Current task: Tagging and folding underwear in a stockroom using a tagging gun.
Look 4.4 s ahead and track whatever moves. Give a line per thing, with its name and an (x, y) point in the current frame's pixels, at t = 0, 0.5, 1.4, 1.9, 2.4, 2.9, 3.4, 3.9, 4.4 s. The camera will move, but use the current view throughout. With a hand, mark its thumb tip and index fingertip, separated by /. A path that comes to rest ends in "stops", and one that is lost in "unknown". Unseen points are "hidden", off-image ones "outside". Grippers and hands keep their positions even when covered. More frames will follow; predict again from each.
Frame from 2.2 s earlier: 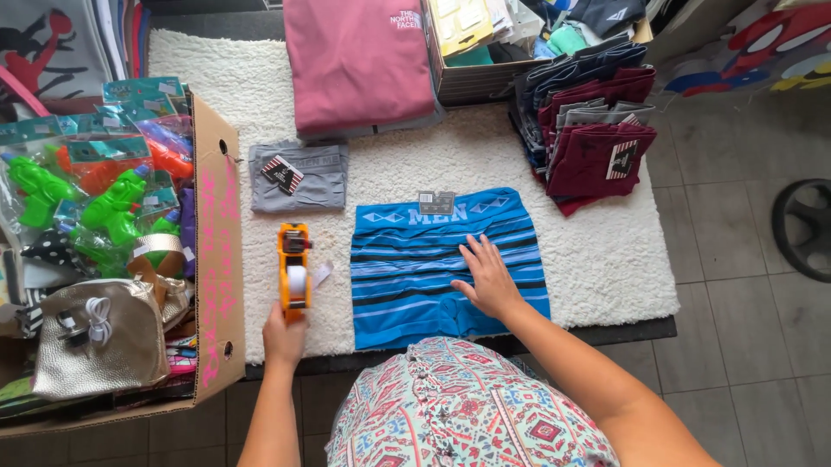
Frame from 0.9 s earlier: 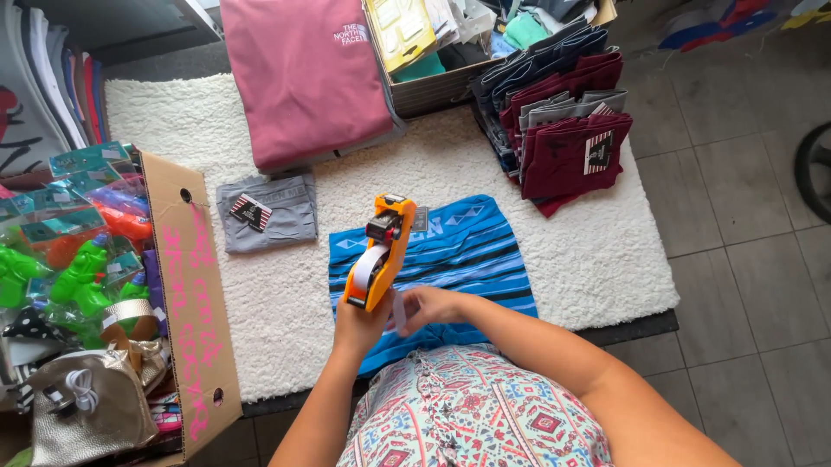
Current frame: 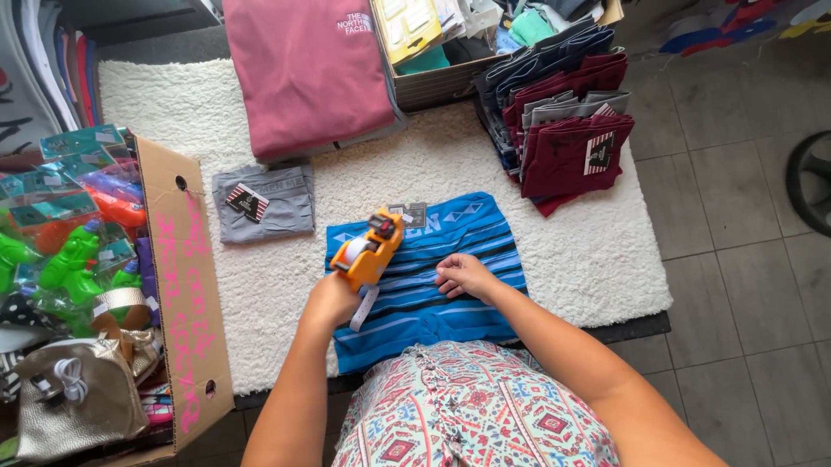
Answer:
orange tagging gun: (367, 252) (283, 312) (272, 315) stops
blue striped boxer briefs: (423, 278) (423, 278) (415, 282) (425, 318) (424, 191) (424, 274) (421, 275) (429, 277) (432, 266)
left hand: (350, 298)/(348, 288) (300, 354)/(245, 332) (392, 302)/(403, 266) (326, 284)/(335, 284) (261, 238)/(279, 229) (379, 363)/(384, 361) (379, 362)/(385, 358) (379, 372)/(384, 357) (384, 330)/(378, 320)
right hand: (436, 270)/(437, 268) (401, 270)/(397, 223) (470, 286)/(464, 262) (501, 308)/(499, 290) (517, 203)/(539, 198) (505, 342)/(505, 339) (433, 331)/(420, 317) (459, 239)/(477, 227) (484, 224)/(495, 229)

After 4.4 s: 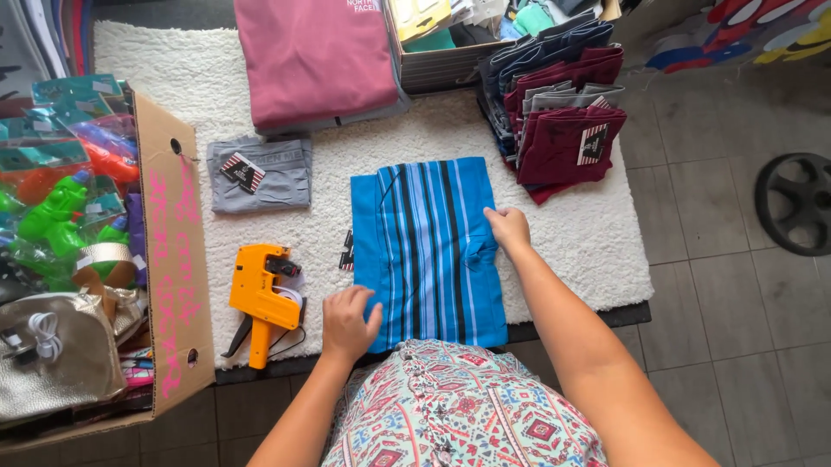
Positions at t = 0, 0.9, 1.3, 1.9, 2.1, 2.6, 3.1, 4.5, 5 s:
blue striped boxer briefs: (426, 253) (417, 237) (420, 231) (420, 231) (421, 244) (422, 250) (422, 252) (420, 240) (417, 229)
left hand: (379, 307)/(374, 296) (344, 170)/(338, 166) (355, 177)/(349, 170) (347, 178)/(346, 173) (348, 213)/(352, 204) (345, 210)/(345, 193) (353, 205)/(346, 202) (366, 287)/(365, 287) (365, 249)/(361, 247)
right hand: (481, 210)/(491, 217) (456, 152)/(465, 144) (467, 143)/(473, 139) (468, 160)/(469, 153) (487, 190)/(479, 183) (499, 185)/(488, 175) (472, 186)/(474, 178) (492, 293)/(487, 289) (479, 231)/(482, 228)

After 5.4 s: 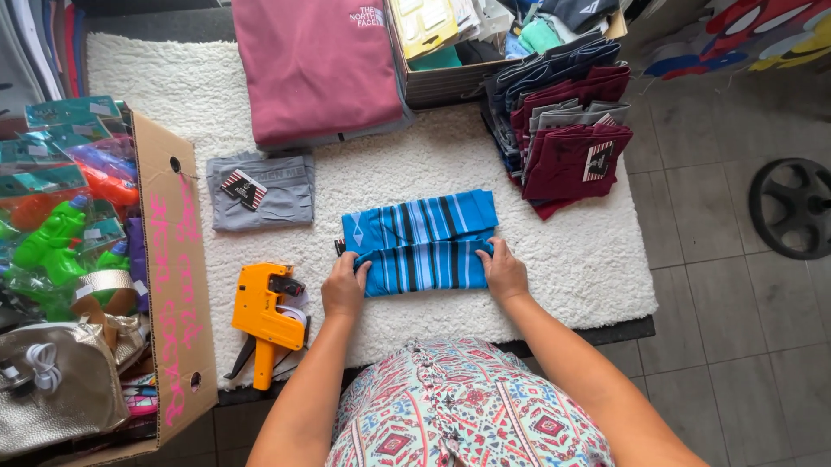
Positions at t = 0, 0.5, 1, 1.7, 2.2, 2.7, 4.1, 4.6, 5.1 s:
blue striped boxer briefs: (421, 244) (424, 244) (421, 243) (423, 248) (423, 250) (421, 250) (418, 248) (401, 249) (380, 255)
left hand: (369, 262)/(358, 260) (432, 283)/(425, 244) (434, 287)/(426, 245) (430, 277)/(432, 251) (416, 266)/(416, 242) (400, 251)/(386, 249) (470, 299)/(465, 251) (453, 237)/(445, 237) (369, 250)/(365, 242)
right hand: (478, 250)/(490, 242) (469, 257)/(480, 256) (479, 253)/(493, 245) (487, 230)/(481, 226) (489, 246)/(478, 240) (451, 271)/(452, 229) (475, 234)/(493, 229) (436, 264)/(434, 229) (397, 287)/(386, 256)

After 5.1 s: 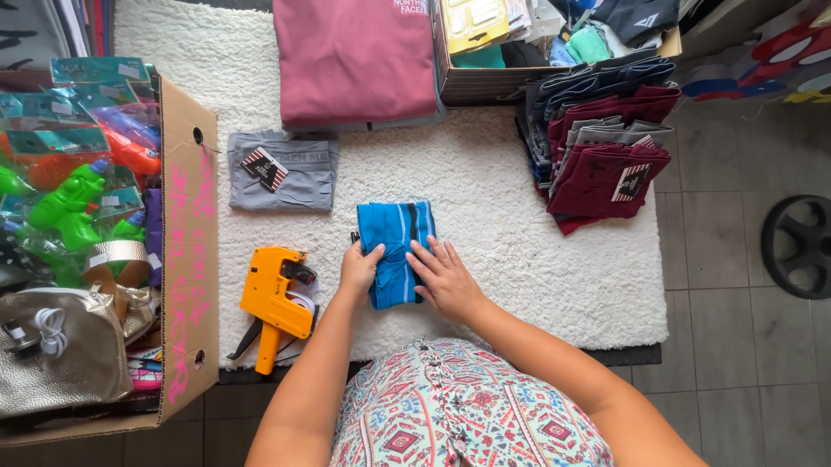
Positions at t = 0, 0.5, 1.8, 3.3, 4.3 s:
blue striped boxer briefs: (397, 252) (398, 250) (419, 270) (417, 281) (396, 258)
left hand: (386, 245)/(382, 236) (398, 289)/(402, 257) (395, 286)/(384, 275) (404, 254)/(401, 240) (362, 262)/(360, 248)
right hand: (412, 287)/(404, 254) (432, 262)/(449, 238) (450, 286)/(462, 282) (432, 300)/(429, 270) (432, 243)/(430, 230)

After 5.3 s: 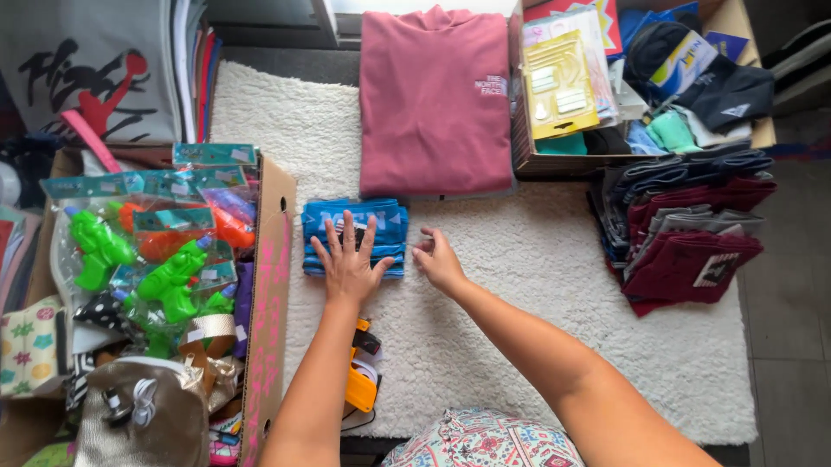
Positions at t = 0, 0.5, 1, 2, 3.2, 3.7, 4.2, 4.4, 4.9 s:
maroon boxer briefs: (688, 267) (679, 264) (664, 266) (519, 456) (512, 342) (511, 343) (517, 352) (515, 359) (509, 337)
left hand: (394, 258)/(373, 219) (410, 295)/(380, 253) (420, 392)/(413, 366) outside (440, 351)/(416, 320) (437, 344)/(428, 338) (432, 345)/(420, 345) (440, 312)/(437, 307) (431, 332)/(412, 322)
right hand: (413, 251)/(420, 232) (696, 263)/(703, 252) (699, 265)/(703, 261) outside (611, 320)/(617, 317) (599, 398)/(598, 391) (611, 351)/(623, 350) (589, 318)/(590, 301) (600, 329)/(614, 321)

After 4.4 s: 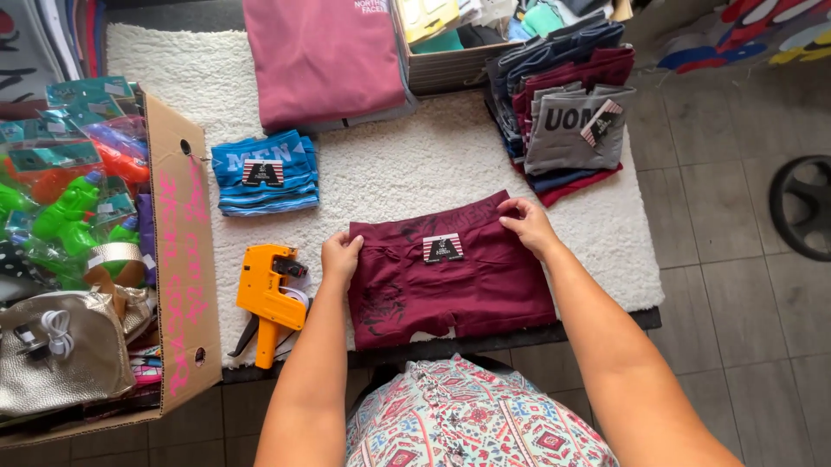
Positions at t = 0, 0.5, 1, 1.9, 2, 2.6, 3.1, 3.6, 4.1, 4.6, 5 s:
orange tagging gun: (271, 293) (271, 293) (271, 293) (271, 293) (271, 293) (272, 288) (251, 279) (376, 247) (424, 227) (359, 225) (258, 291)
maroon boxer briefs: (448, 274) (439, 254) stops
left hand: (365, 236)/(363, 233) (356, 254)/(341, 250) (351, 315)/(338, 307) (391, 333)/(411, 313) (391, 333)/(410, 314) (305, 330)/(246, 307) (275, 322)/(275, 309) (387, 275)/(371, 262) (412, 263)/(405, 255) (361, 271)/(343, 260) (264, 332)/(240, 327)
right hand: (501, 216)/(500, 201) (512, 226)/(526, 218) (520, 295)/(526, 284) (441, 247)/(440, 214) (439, 220)/(450, 192) (438, 258)/(451, 216) (459, 284)/(471, 244) (440, 270)/(451, 220) (440, 274)/(451, 219) (443, 274)/(452, 220) (421, 255)/(428, 205)

